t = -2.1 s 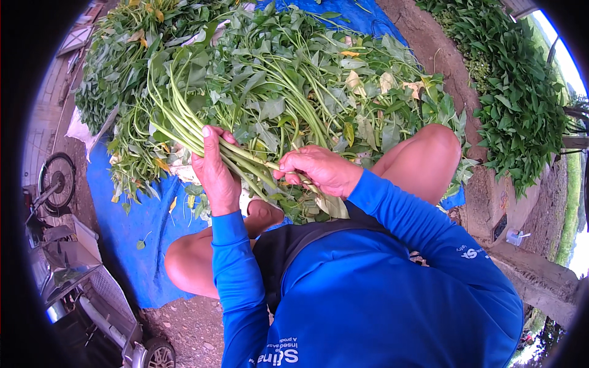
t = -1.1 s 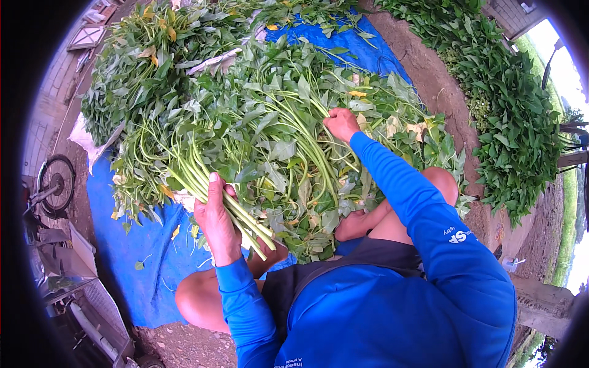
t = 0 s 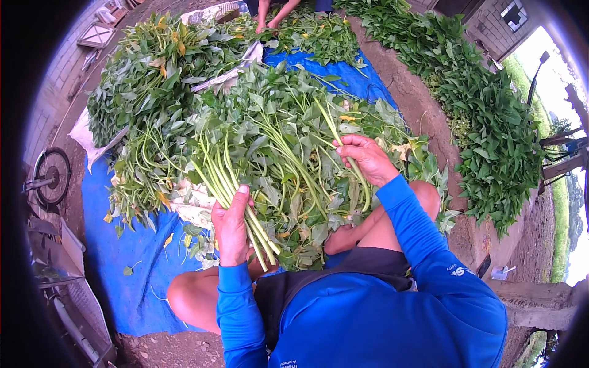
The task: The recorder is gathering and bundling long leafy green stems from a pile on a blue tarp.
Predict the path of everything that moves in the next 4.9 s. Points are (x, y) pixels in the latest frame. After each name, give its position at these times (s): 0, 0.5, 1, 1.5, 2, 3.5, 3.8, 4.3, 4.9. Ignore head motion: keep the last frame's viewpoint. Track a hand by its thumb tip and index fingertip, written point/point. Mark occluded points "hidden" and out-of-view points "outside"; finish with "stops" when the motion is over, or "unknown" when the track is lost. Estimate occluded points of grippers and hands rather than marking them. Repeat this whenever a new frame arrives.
bundle of leafy green stems: (222, 182) (260, 195) (244, 189) (275, 199) (262, 183) (179, 207) (188, 207) (221, 184) (259, 192)
long leafy green stem: (334, 132) (283, 193) (258, 207) hidden hidden hidden hidden hidden hidden
left hand: (242, 186)/(244, 189) (278, 199)/(281, 197) (264, 198)/(261, 194) (281, 225)/(238, 194) (275, 196)/(276, 208) (192, 202)/(203, 211) (204, 204)/(213, 213) (239, 182)/(244, 195) (275, 194)/(277, 201)
right hand: (338, 150)/(334, 145) (296, 221)/(290, 217) (291, 197)/(271, 173) (295, 181)/(286, 179) (274, 166)/(245, 168) (265, 248)/(269, 247) (267, 247)/(270, 249) (364, 158)/(368, 147) (279, 177)/(279, 173)

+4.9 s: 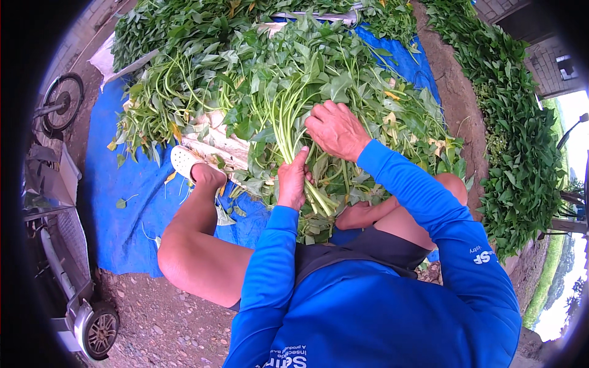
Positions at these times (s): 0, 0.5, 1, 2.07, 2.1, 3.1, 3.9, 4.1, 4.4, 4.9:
bundle of leafy green stems: (287, 143) (252, 135) (258, 135) (261, 137) (261, 138) (255, 144) (265, 146) (278, 147) (278, 153) (245, 148)
long leafy green stem: hidden (333, 121) (343, 98) (377, 75) (370, 75) hidden hidden hidden hidden hidden
long leafy green stem: hidden hidden hidden hidden hidden (337, 119) (355, 82) (309, 137) (296, 163) hidden
left hand: (305, 148)/(304, 157) (270, 136)/(273, 150) (274, 140)/(275, 150) (280, 141)/(281, 153) (281, 141)/(282, 153) (277, 146)/(280, 156) (286, 147)/(290, 158) (295, 148)/(304, 158) (291, 158)/(301, 166) (269, 151)/(268, 159)
right hand: (315, 131)/(316, 127) (340, 140)/(345, 135) (355, 112)/(360, 106) (385, 102)/(379, 92) (381, 106)/(376, 94) (343, 129)/(347, 126) (358, 97)/(360, 90) (313, 147)/(313, 143) (304, 173)/(302, 172) (347, 133)/(348, 132)

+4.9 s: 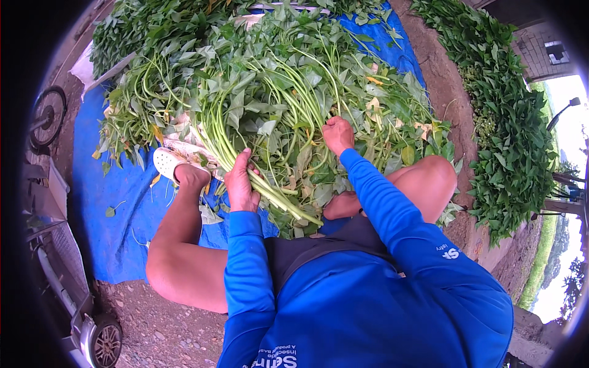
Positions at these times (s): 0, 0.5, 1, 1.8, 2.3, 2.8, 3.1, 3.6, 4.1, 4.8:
bundle of leafy green stems: (223, 147) (230, 148) (229, 144) (258, 149) (247, 150) (229, 142) (243, 128) (209, 138) stops
long leafy green stem: hidden (311, 111) (331, 52) (281, 157) hidden hidden hidden hidden hidden hidden
green leaf with stalk: hidden hidden hidden hidden hidden (253, 118) (284, 111) hidden hidden hidden
green leaf with stalk: hidden hidden hidden hidden hidden hidden hidden (349, 136) (285, 144) hidden
left hand: (247, 149)/(247, 156) (254, 149)/(255, 155) (254, 143)/(256, 147) (275, 151)/(280, 157) (270, 159)/(268, 166) (255, 155)/(253, 158) (247, 146)/(258, 155) (228, 136)/(230, 148) stops
right hand: (327, 123)/(328, 122) (320, 128)/(324, 123) (361, 74)/(359, 69) (295, 173)/(293, 171) (265, 120)/(266, 122) (274, 72)/(276, 72) (275, 149)/(273, 148) (353, 168)/(350, 169) (284, 180)/(282, 170) (292, 184)/(287, 172)

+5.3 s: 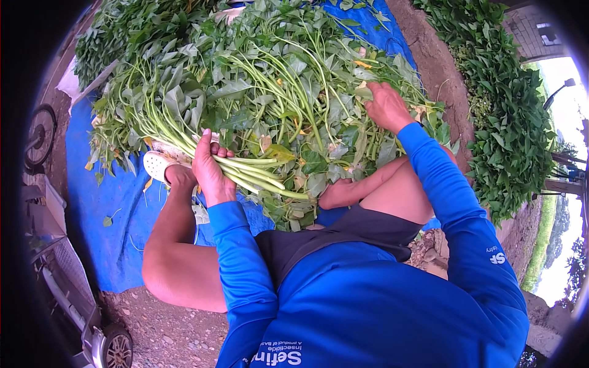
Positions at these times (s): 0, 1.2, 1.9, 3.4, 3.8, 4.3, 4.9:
bundle of leafy green stems: (184, 138) (222, 128) (256, 135) (230, 137) (236, 133) (237, 136) (199, 139)
long leafy green stem: hidden (329, 8) (274, 150) hidden hidden hidden hidden
long leafy green stem: hidden hidden hidden (340, 30) (268, 135) (262, 148) hidden
left hand: (204, 130)/(207, 142) (250, 127)/(246, 134) (271, 137)/(281, 144) (254, 137)/(255, 148) (252, 131)/(261, 140) (262, 136)/(264, 139) (219, 133)/(221, 137)
right hand: (373, 99)/(370, 86) (344, 38)/(348, 31) (282, 161)/(282, 159) (378, 74)/(374, 67) (299, 148)/(297, 146) (301, 155)/(296, 158) (311, 167)/(308, 156)

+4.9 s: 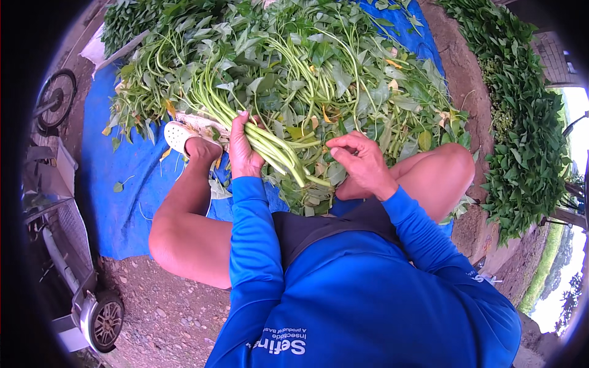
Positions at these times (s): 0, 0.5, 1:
bundle of leafy green stems: (224, 114) (229, 112) (204, 109)
left hand: (245, 110)/(246, 114) (250, 114)/(254, 119) (230, 111)/(233, 115)
right hand: (334, 153)/(332, 143) (314, 170)/(310, 168) (371, 156)/(374, 158)

